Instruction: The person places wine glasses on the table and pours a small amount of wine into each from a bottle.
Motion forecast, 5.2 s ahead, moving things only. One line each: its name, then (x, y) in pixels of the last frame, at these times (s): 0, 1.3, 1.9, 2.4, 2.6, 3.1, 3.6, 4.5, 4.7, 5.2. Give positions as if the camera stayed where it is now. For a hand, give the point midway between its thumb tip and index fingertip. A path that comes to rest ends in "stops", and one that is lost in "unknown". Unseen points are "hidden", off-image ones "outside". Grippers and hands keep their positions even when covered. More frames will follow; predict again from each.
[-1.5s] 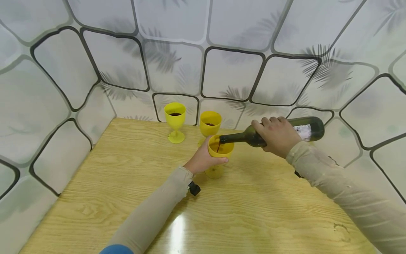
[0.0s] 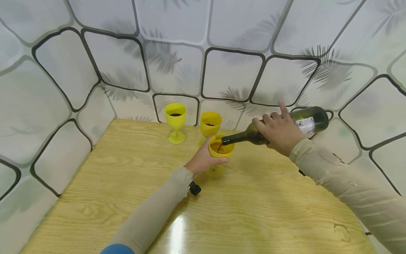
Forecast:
dark green wine bottle: (285, 127) (283, 122) (281, 119) (280, 116) (279, 115) (277, 114) (278, 116) (280, 129) (280, 133) (271, 140)
right hand: (262, 135) (258, 129) (254, 124) (253, 122) (252, 121) (250, 121) (251, 121) (256, 134) (258, 136) (258, 138)

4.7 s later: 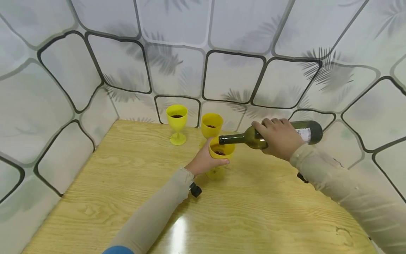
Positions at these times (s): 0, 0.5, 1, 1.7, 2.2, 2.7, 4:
dark green wine bottle: (280, 135) (272, 142) (270, 144) (271, 149) (276, 150) (285, 150) (290, 142)
golden yellow plastic goblet: (221, 157) (220, 157) (220, 157) (220, 157) (220, 157) (235, 153) (252, 136)
left hand: (225, 149) (225, 149) (226, 150) (226, 149) (224, 149) (239, 144) (254, 127)
right hand: (258, 138) (259, 140) (261, 144) (265, 143) (272, 142) (281, 143) (287, 134)

